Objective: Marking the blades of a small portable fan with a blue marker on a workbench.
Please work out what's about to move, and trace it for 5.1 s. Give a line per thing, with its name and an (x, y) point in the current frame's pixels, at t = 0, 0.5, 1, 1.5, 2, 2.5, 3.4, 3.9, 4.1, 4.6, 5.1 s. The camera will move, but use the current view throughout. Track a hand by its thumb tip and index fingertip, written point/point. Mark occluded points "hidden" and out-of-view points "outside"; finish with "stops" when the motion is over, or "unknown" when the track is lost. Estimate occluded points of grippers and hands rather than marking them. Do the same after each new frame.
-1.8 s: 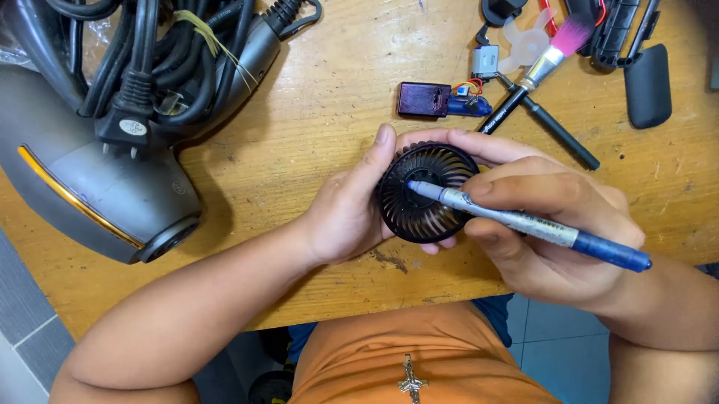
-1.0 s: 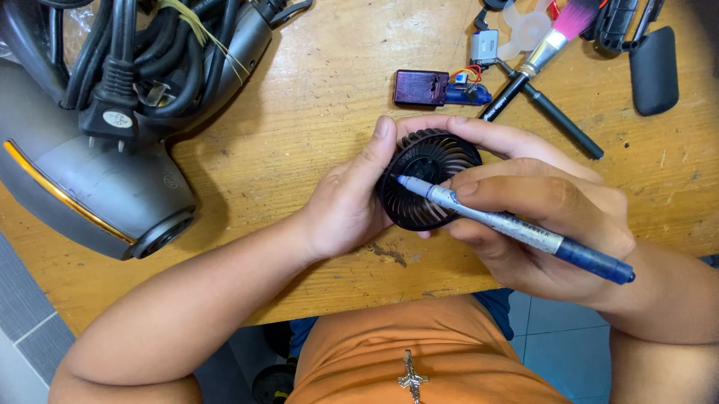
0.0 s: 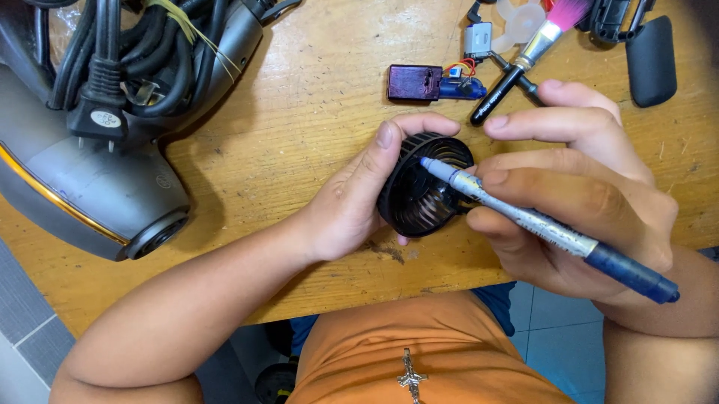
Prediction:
black portable fan housing: (428, 184) (425, 186) (422, 190) (413, 183) (414, 177) (414, 173) (412, 174) (413, 176) (411, 174) (412, 174) (422, 165)
blue marker: (544, 228) (549, 210) (558, 190) (505, 209) (482, 207) (476, 207) (455, 216) (454, 226) (457, 214) (460, 217) (478, 211)
left hand: (392, 129)/(457, 129) (388, 122)/(453, 132) (389, 121)/(451, 139) (376, 116)/(440, 141) (374, 112)/(454, 160) (375, 108)/(444, 144) (370, 108)/(437, 130) (370, 107)/(441, 130) (369, 106)/(440, 125) (371, 109)/(437, 122) (374, 127)/(433, 102)
right hand: (481, 220)/(489, 184) (480, 206)/(495, 170) (484, 178)/(498, 153) (459, 190)/(464, 174) (461, 203)/(448, 182) (473, 255)/(443, 170) (464, 259)/(423, 195) (463, 265)/(417, 209) (465, 242)/(423, 191) (466, 247)/(426, 192) (478, 243)/(446, 181)

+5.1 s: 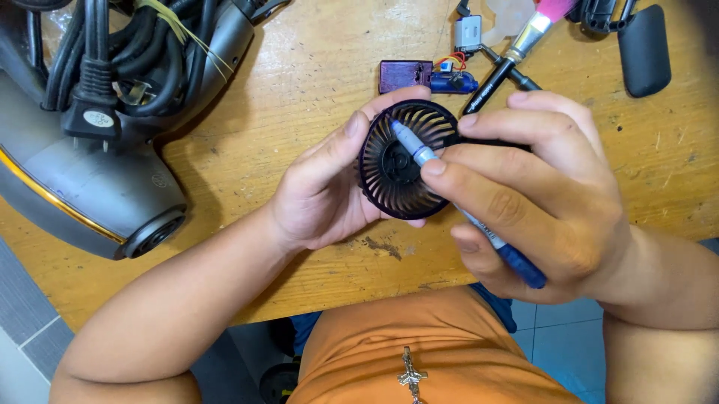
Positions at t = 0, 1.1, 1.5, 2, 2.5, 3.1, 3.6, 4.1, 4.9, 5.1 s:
blue marker: (466, 202) (499, 228) (495, 229) (506, 225) (516, 224) (527, 199) (533, 185) (548, 172) (482, 189) (485, 188)
left hand: (364, 121)/(424, 96) (373, 139)/(428, 104) (376, 139)/(428, 105) (379, 139)/(428, 101) (378, 145)/(421, 95) (375, 141)/(418, 94) (370, 132)/(420, 99) (365, 127)/(423, 111) (344, 105)/(424, 106) (340, 103)/(422, 107)
right hand: (466, 233)/(436, 173) (483, 254)/(458, 199) (476, 255)/(454, 200) (483, 243)/(461, 197) (490, 241)/(465, 191) (497, 210)/(484, 156) (500, 194)/(485, 147) (511, 173)/(494, 138) (459, 203)/(447, 155) (461, 197)/(452, 160)

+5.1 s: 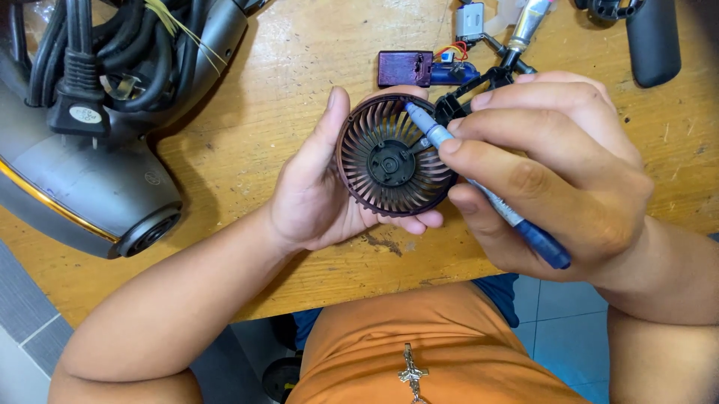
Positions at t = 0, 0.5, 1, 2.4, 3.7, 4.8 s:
black portable fan housing: (398, 154) (409, 163) (412, 171) (413, 176) (407, 168) (404, 165)
blue marker: (485, 184) (479, 196) (472, 210) (486, 236) (582, 198) (576, 186)
left hand: (336, 96)/(421, 100) (346, 111)/(418, 108) (355, 114)/(429, 116) (364, 115)/(440, 119) (344, 157)/(415, 92) (353, 141)/(434, 116)
right hand: (461, 193)/(451, 155) (460, 215)/(446, 169) (460, 232)/(436, 187) (472, 263)/(441, 214) (582, 241)/(563, 156) (611, 228)/(573, 150)

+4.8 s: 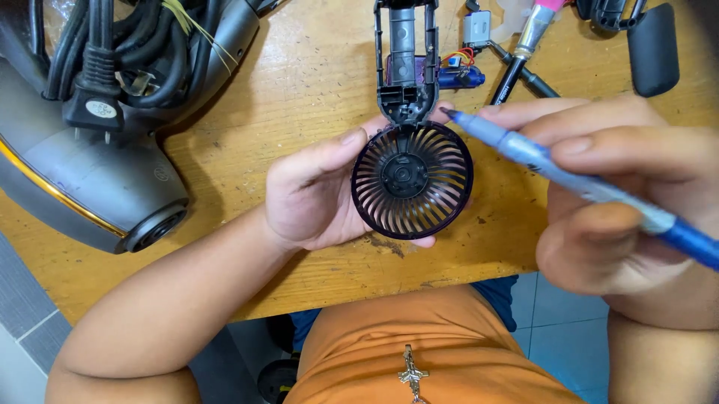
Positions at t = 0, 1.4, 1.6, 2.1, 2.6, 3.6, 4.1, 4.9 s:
black portable fan housing: (411, 165) (410, 165) (410, 165) (410, 167) (411, 165) (400, 173) (398, 189) (411, 197)
blue marker: (584, 185) (476, 219) (473, 213) (470, 212) (475, 207) (570, 179) (540, 217) (503, 234)
left hand: (363, 139)/(441, 117) (369, 141)/(444, 115) (368, 135)/(438, 122) (366, 131)/(439, 139) (365, 126)/(441, 152) (352, 114)/(445, 155) (361, 122)/(443, 195) (373, 137)/(444, 179)
right hand: (619, 226)/(581, 151) (459, 243)/(445, 199) (466, 233)/(446, 194) (462, 232)/(441, 192) (461, 229)/(445, 184) (576, 225)/(546, 147) (500, 230)/(488, 176) (466, 242)/(456, 202)

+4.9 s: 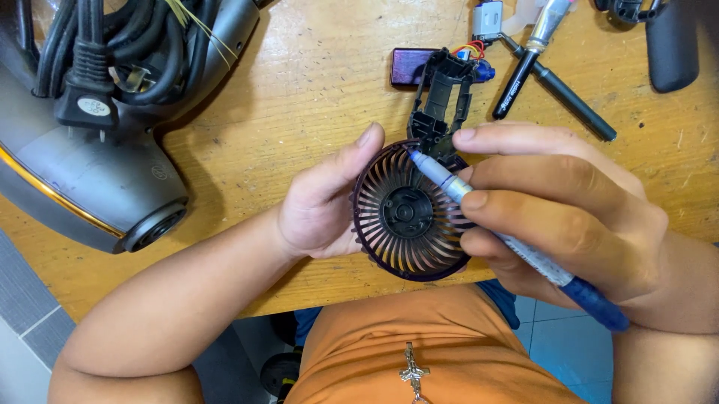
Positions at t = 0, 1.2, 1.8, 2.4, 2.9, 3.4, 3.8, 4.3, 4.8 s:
black portable fan housing: (418, 196) (421, 171) (425, 168) (428, 164) (428, 166) (423, 168) (417, 153) (418, 162) (423, 165)
blue marker: (516, 238) (511, 236) (508, 230) (522, 238) (513, 239) (507, 224) (592, 216) (543, 209) (534, 209)
left hand: (378, 133)/(452, 177) (376, 152)/(450, 109) (378, 149)/(452, 107) (384, 159)/(449, 103) (384, 157)/(448, 105) (375, 140)/(452, 113) (365, 166)/(413, 93) (367, 168)/(410, 105) (378, 177)/(416, 114)
right hand: (476, 245)/(466, 203) (477, 240)/(469, 199) (478, 232)/(471, 189) (487, 240)/(477, 194) (479, 242)/(468, 197) (477, 229)/(462, 189) (553, 222)/(554, 159) (501, 216)/(499, 158) (493, 215)/(486, 156)

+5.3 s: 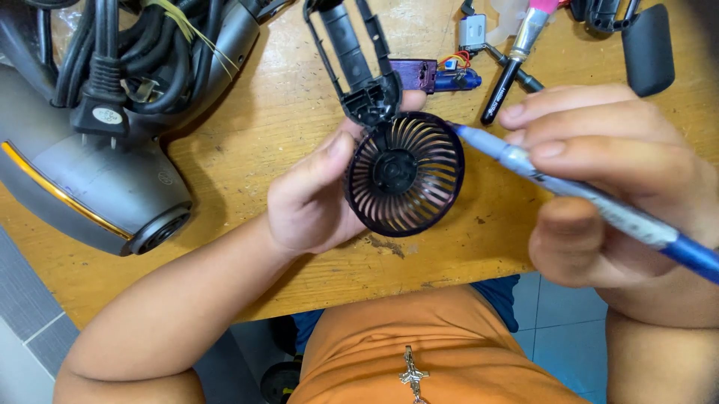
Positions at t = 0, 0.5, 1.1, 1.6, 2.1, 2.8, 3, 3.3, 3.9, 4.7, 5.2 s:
black portable fan housing: (399, 159) (378, 140) (368, 145) (371, 147) (390, 161) (384, 163) (386, 165) (388, 164) stops
blue marker: (590, 200) (602, 207) (596, 241) (571, 244) (529, 211) (521, 214) (526, 213) (530, 214) (522, 212) (509, 207) (512, 210)
left hand: (352, 144)/(420, 101) (316, 90)/(423, 79) (308, 104)/(410, 100) (312, 108)/(411, 101) (342, 115)/(436, 117) (346, 111)/(423, 168) (349, 110)/(425, 175) (350, 112)/(428, 170) (354, 116)/(429, 164) stops
right hand: (562, 211)/(552, 155) (541, 202)/(550, 158) (550, 247)/(530, 203) (495, 236)/(501, 204) (464, 207)/(465, 175) (454, 211)/(461, 179) (458, 208)/(465, 179) (462, 209)/(470, 176) (458, 207)/(464, 178) (445, 200)/(450, 176) (444, 202)/(455, 181)

